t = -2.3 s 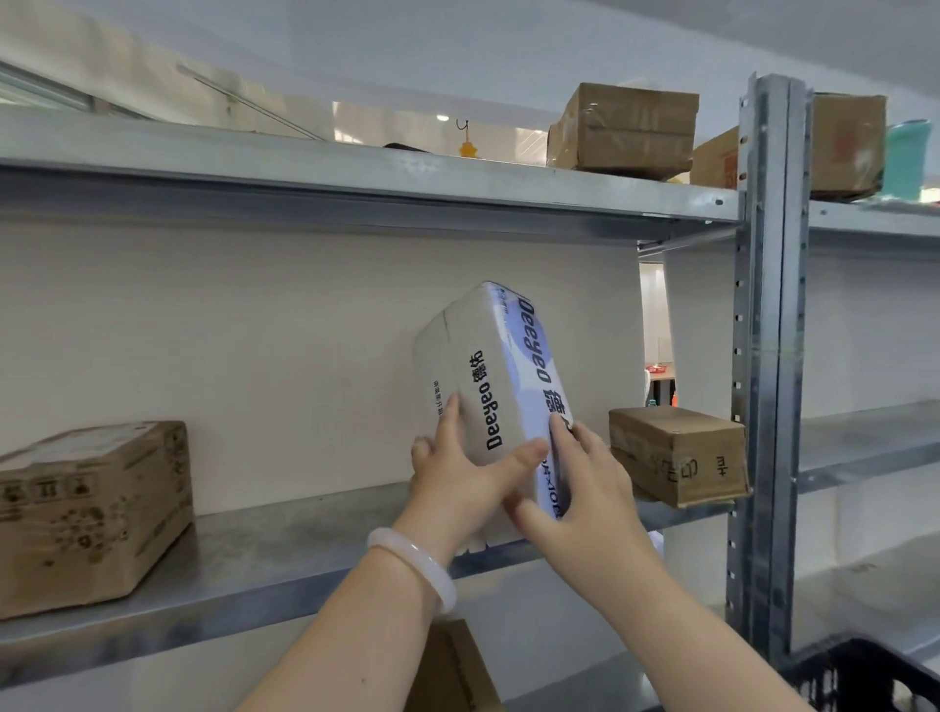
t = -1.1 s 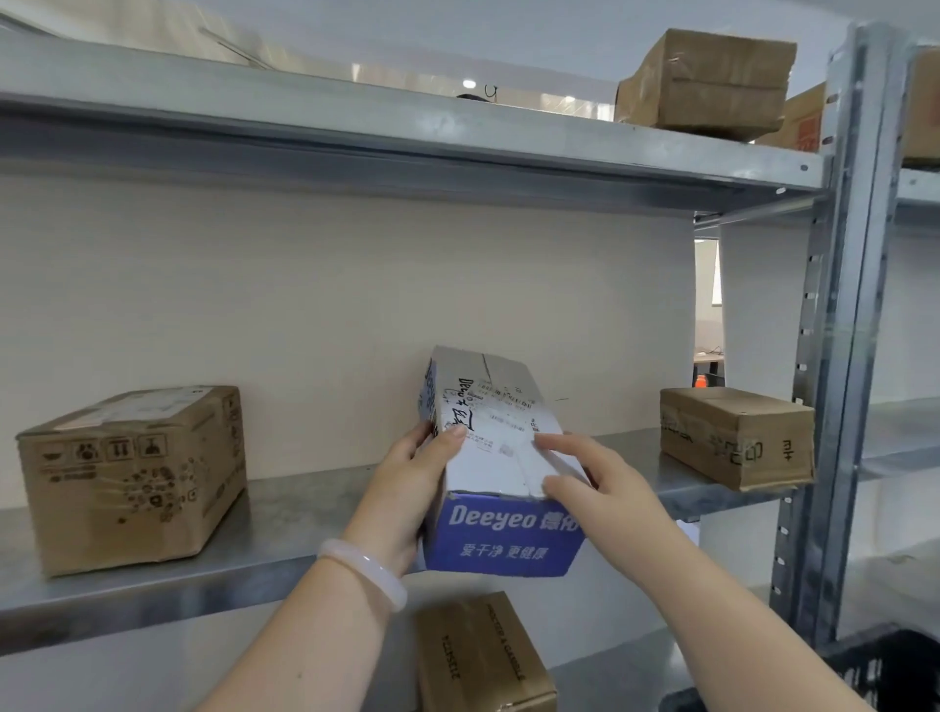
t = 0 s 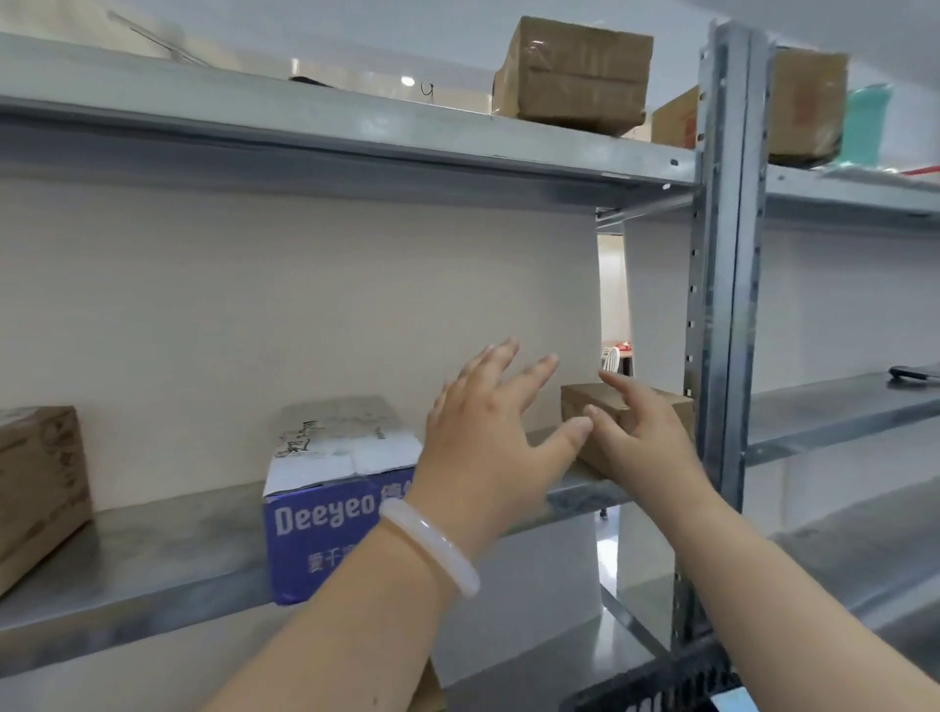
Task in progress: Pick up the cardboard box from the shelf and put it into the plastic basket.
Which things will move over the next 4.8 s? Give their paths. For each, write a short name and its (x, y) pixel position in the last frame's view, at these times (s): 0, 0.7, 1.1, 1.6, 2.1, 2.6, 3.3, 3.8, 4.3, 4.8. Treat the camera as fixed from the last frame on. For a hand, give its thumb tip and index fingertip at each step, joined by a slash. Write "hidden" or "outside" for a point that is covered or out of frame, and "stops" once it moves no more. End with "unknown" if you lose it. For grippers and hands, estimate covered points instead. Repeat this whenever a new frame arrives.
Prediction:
small cardboard box with green note: (617, 417) (631, 430) (625, 424) (618, 452) (621, 490) (630, 535) hidden hidden hidden hidden
left hand: (588, 415)/(560, 346) (617, 427)/(598, 397) (603, 413)/(578, 388) (641, 482)/(554, 424) (624, 531)/(572, 461) (649, 588)/(559, 488) unknown
right hand: (587, 404)/(597, 364) (682, 400)/(677, 396) (665, 416)/(669, 408) (619, 524)/(673, 433) (672, 533)/(675, 484) (687, 606)/(674, 538) unknown

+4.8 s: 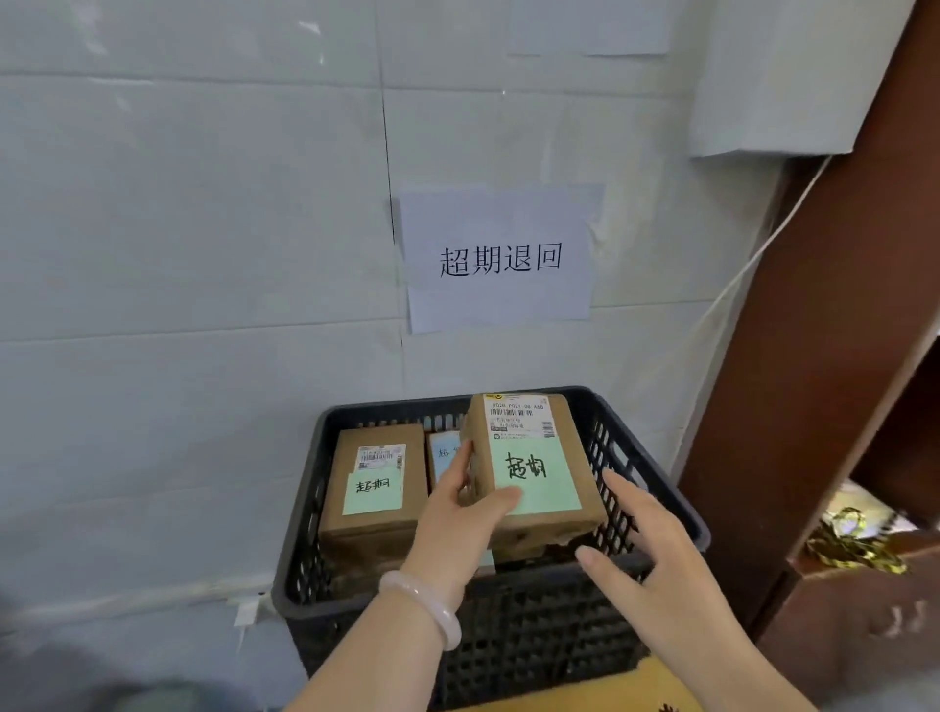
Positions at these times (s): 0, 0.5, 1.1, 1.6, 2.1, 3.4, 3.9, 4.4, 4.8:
small cardboard box with green note: (532, 470) (554, 439) (538, 463) (539, 458) (539, 458) hidden hidden hidden hidden
left hand: (521, 493)/(478, 435) (550, 449)/(513, 421) (526, 481)/(502, 444) (547, 511)/(547, 468) (531, 494)/(515, 434) unknown
right hand: (576, 549)/(603, 463) (582, 461)/(593, 403) (578, 451)/(577, 404) (576, 457)/(571, 414) (567, 477)/(561, 416) unknown

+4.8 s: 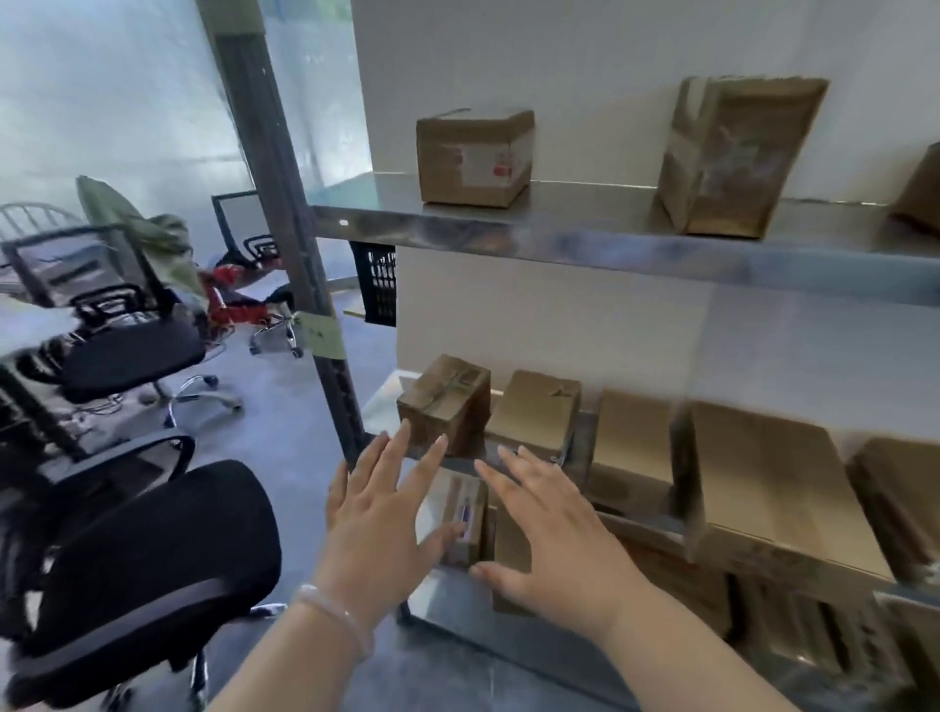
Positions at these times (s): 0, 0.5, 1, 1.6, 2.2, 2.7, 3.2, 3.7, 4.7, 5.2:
red-printed cardboard box with blue note: (445, 404) (445, 404) (451, 387) (442, 365) (430, 339) (446, 327) (574, 400) outside hidden hidden
left hand: (463, 516)/(440, 427) (468, 430)/(446, 377) (471, 408)/(448, 368) (433, 367)/(423, 346) (429, 358)/(415, 327) (431, 345)/(411, 309) (558, 415)/(564, 358) outside unknown
right hand: (469, 559)/(478, 450) (473, 435)/(482, 371) (476, 406)/(487, 363) (450, 367)/(484, 336) (446, 350)/(451, 329) (463, 345)/(487, 316) (575, 444)/(652, 412) unknown

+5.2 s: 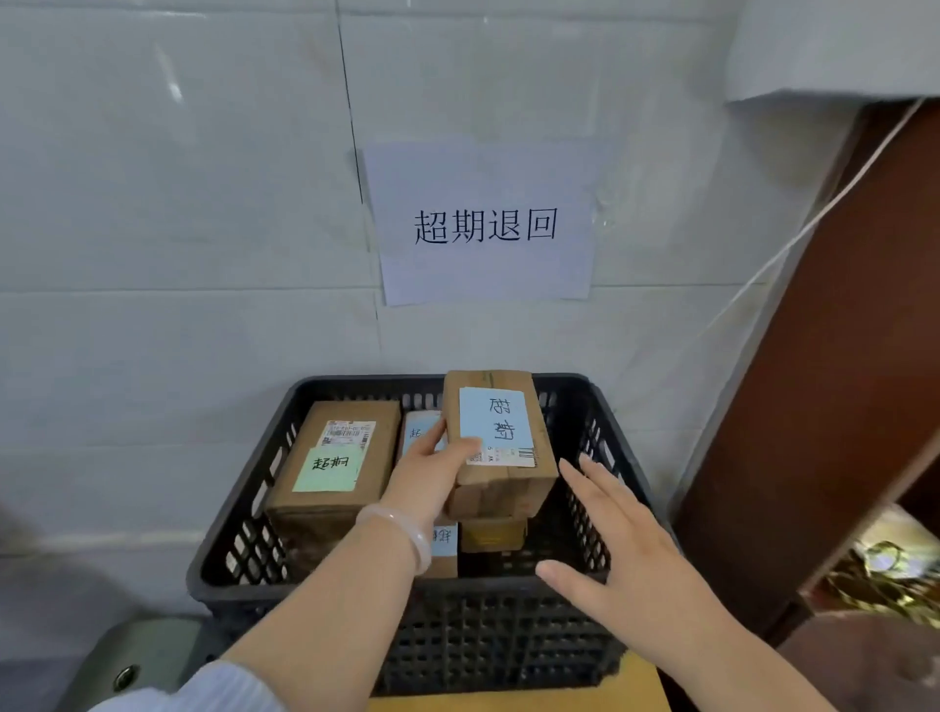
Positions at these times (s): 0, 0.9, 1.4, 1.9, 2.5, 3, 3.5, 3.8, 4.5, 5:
red-printed cardboard box with blue note: (498, 440) (519, 419) (519, 419) hidden hidden hidden hidden hidden hidden hidden
left hand: (479, 444)/(456, 414) (528, 478)/(523, 416) (438, 528)/(405, 448) outside unknown
right hand: (536, 565)/(563, 451) (574, 478)/(561, 423) (462, 558)/(451, 463) outside unknown

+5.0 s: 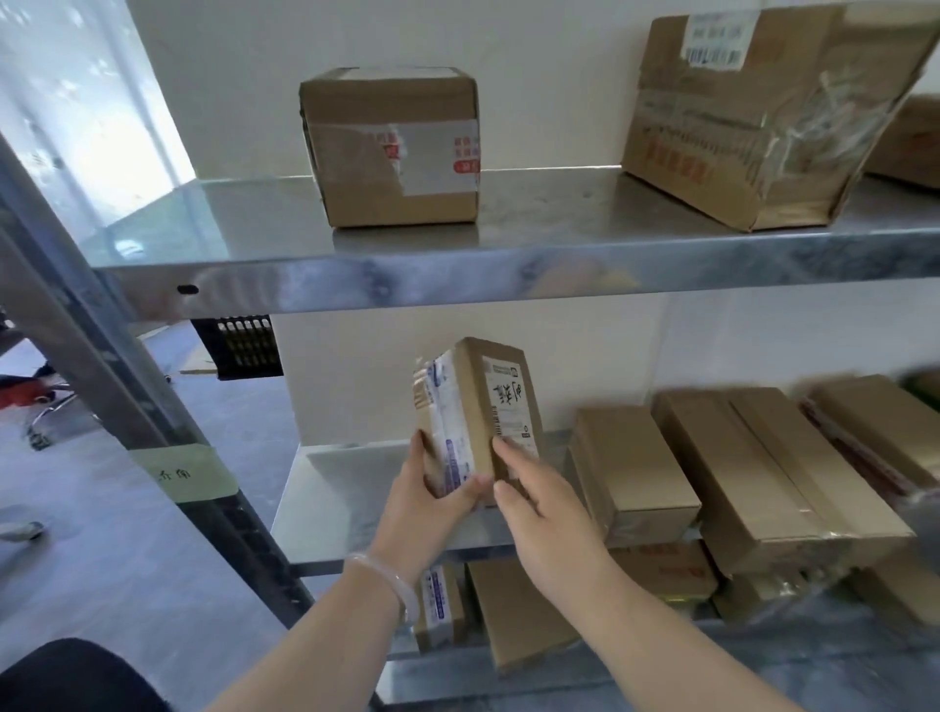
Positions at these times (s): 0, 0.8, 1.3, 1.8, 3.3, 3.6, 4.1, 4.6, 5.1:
cardboard box with white label and blue-printed tape: (476, 418) (470, 473) (471, 468) (467, 467) (467, 467) (467, 467) (467, 467) hidden hidden
plain cardboard box with blue note: (632, 474) (632, 474) (632, 474) (633, 460) (633, 397) (641, 393) (696, 393) outside hidden
left hand: (490, 479)/(463, 443) (459, 505)/(433, 452) (466, 491)/(439, 445) (639, 477)/(599, 437) (682, 427)/(571, 380) (645, 418)/(582, 378) (682, 418)/(640, 362) outside unknown
right hand: (495, 476)/(494, 427) (492, 517)/(501, 467) (546, 489)/(550, 433) (656, 466)/(667, 434) (679, 430)/(659, 393) (689, 423)/(683, 373) (738, 437)/(756, 383) outside unknown

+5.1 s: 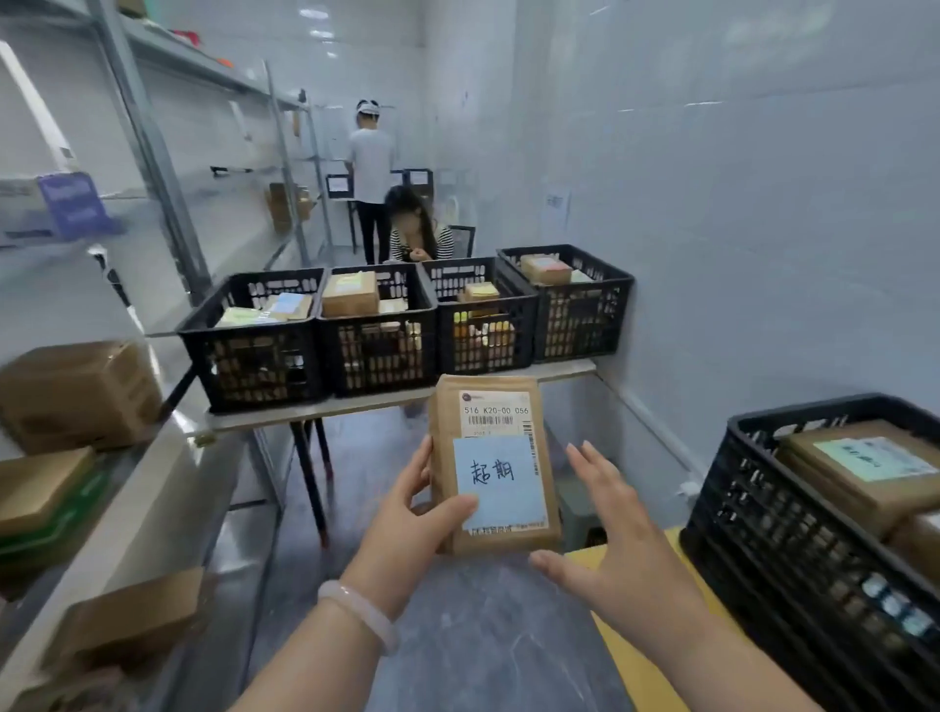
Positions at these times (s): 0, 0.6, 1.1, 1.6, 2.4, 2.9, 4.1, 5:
plain cardboard box with blue note: (493, 464) (843, 413) (879, 405) (864, 374) (864, 374) hidden hidden hidden
left hand: (475, 496)/(434, 430) (793, 438)/(782, 392) (866, 408)/(857, 403) (846, 435)/(875, 424) (782, 419)/(813, 362) (573, 452)/(567, 396) outside outside
right hand: (529, 562)/(566, 447) (827, 503)/outside (864, 470)/outside (867, 461)/outside (778, 436)/(843, 388) (592, 441)/(615, 383) outside outside

